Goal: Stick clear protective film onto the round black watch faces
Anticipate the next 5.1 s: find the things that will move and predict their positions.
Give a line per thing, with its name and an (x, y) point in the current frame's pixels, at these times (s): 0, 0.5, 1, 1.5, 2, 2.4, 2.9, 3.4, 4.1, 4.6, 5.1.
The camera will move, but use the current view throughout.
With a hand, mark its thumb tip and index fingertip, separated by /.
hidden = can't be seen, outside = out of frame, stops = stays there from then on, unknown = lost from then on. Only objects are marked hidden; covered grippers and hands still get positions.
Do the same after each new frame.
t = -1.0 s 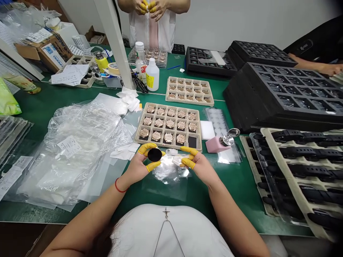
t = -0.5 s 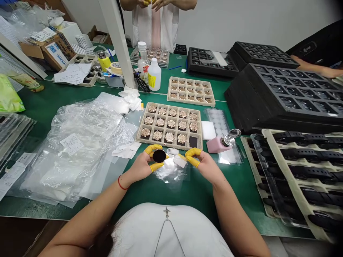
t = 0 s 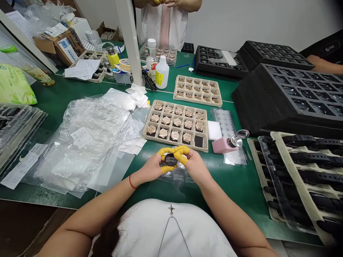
round black watch with rose-gold back: (170, 159) (171, 160) (170, 159) (171, 159) (171, 160) (171, 160) (170, 161) (170, 161) (173, 162) (199, 141) hidden
small white pad with yellow edge: hidden hidden hidden hidden hidden (183, 159) (177, 161) (176, 161) (194, 160) (198, 161) (198, 161)
right hand: (174, 154)/(174, 155) (175, 155)/(175, 157) (175, 155)/(175, 157) (175, 155)/(176, 158) (175, 155)/(175, 158) (186, 162)/(187, 159) (178, 164)/(172, 162) (180, 162)/(173, 159) (192, 160)/(189, 153) (202, 137)/(199, 134) (187, 140)/(190, 136)

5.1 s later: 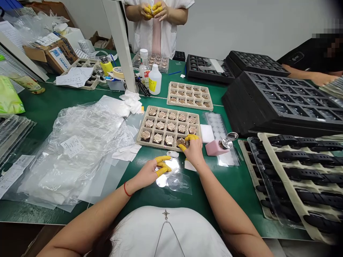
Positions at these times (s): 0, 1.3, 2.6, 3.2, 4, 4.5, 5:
round black watch with rose-gold back: (181, 142) (167, 170) (164, 165) (165, 162) (165, 162) (167, 167) (167, 167)
left hand: (170, 168)/(170, 159) (173, 181)/(175, 164) (170, 173)/(170, 159) (170, 170)/(168, 157) (171, 170)/(169, 157) (172, 174)/(172, 160) (172, 175)/(172, 160)
right hand: (182, 144)/(184, 140) (181, 161)/(180, 160) (167, 165)/(162, 164) (174, 157)/(172, 154) (177, 158)/(177, 160) (172, 163)/(170, 164) (172, 163)/(171, 165)

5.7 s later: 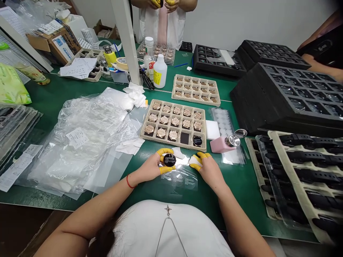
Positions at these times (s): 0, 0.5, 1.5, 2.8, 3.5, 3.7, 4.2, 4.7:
small white pad with yellow edge: (195, 161) (173, 161) (168, 169) (184, 160) (171, 165) (172, 161) (176, 153) (172, 169)
right hand: (194, 162)/(195, 158) (174, 162)/(170, 160) (175, 169)/(168, 169) (185, 163)/(180, 160) (178, 169)/(169, 166) (177, 165)/(170, 161) (180, 155)/(174, 153) (180, 166)/(171, 167)

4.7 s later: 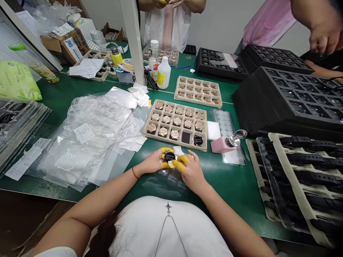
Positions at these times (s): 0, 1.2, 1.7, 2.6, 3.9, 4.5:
round black watch with rose-gold back: (169, 156) (181, 140) (182, 139) (186, 137) stops
round black watch with rose-gold back: (174, 134) (174, 134) (173, 135) (170, 160) (167, 158) (167, 157)
small white pad with yellow edge: (172, 163) (199, 161) stops
left hand: (175, 167)/(174, 154) (172, 161)/(171, 145) (169, 152)/(169, 146) (174, 171)/(174, 147) (172, 166)/(172, 152) (173, 165)/(172, 152)
right hand: (180, 163)/(172, 163) (182, 139)/(180, 134) (173, 136)/(174, 134) (172, 160)/(172, 155) (170, 157)/(166, 157) (171, 154)/(168, 154)

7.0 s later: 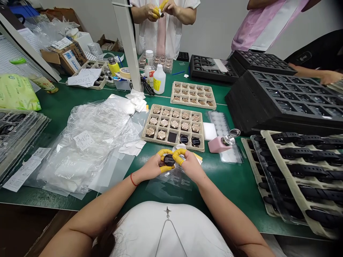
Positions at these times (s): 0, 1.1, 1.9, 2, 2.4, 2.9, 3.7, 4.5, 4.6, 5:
round black watch with rose-gold back: (169, 160) (169, 159) (169, 160) (169, 160) (169, 160) (169, 161) (171, 137) stops
round black watch with rose-gold back: (161, 135) (161, 135) (161, 135) (161, 135) (161, 135) (161, 135) (161, 135) (165, 156) (166, 156) (168, 159)
small white pad with yellow edge: (199, 159) (196, 160) (174, 153) (174, 153) (175, 164) (191, 159) hidden (196, 160) stops
left hand: (174, 168)/(173, 154) (174, 168)/(173, 154) (174, 168)/(175, 155) (174, 168)/(175, 155) (174, 170)/(175, 157) (174, 170)/(174, 157) (173, 165)/(175, 154) (171, 163)/(170, 146) (171, 165)/(171, 146) (172, 168)/(173, 153)
right hand: (174, 156)/(174, 157) (195, 164)/(199, 158) (176, 156)/(173, 156) (177, 155)/(174, 153) (174, 167)/(168, 165) (195, 159)/(192, 154) (171, 132)/(170, 132) (172, 156)/(168, 153) (172, 156)/(169, 152) (179, 158)/(176, 156)

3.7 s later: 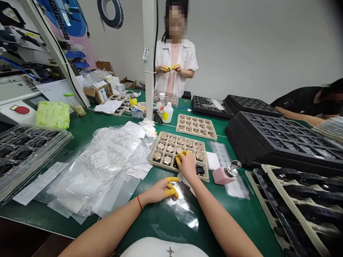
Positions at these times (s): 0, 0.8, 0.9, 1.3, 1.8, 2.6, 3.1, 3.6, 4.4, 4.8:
round black watch with rose-gold back: (167, 160) (171, 182) (172, 182) (174, 185) (172, 184) (171, 183) (171, 182) (173, 183) (165, 172) (165, 172)
clear sheet of protective films: (178, 211) (178, 211) (178, 211) (178, 211) (178, 211) (178, 211) (178, 211) (178, 211) (181, 192) (181, 192)
small white wiping cloth: (188, 174) (188, 174) (188, 174) (188, 174) (185, 175) (180, 181) stops
left hand: (179, 191)/(180, 181) (177, 189)/(177, 171) (177, 191)/(178, 172) (178, 195)/(179, 179) (177, 192)/(177, 178) (176, 191)/(175, 177) (177, 190)/(175, 177) (180, 191)/(177, 178) (170, 178)/(167, 165) (171, 178)/(167, 165)
right hand: (177, 158)/(176, 158) (178, 182)/(175, 179) (178, 182)/(176, 178) (185, 185)/(182, 182) (189, 174)/(187, 173) (176, 185)/(170, 184) (177, 182)/(173, 180) (180, 178)/(175, 176) (190, 180)/(187, 175) (191, 181)/(189, 178)

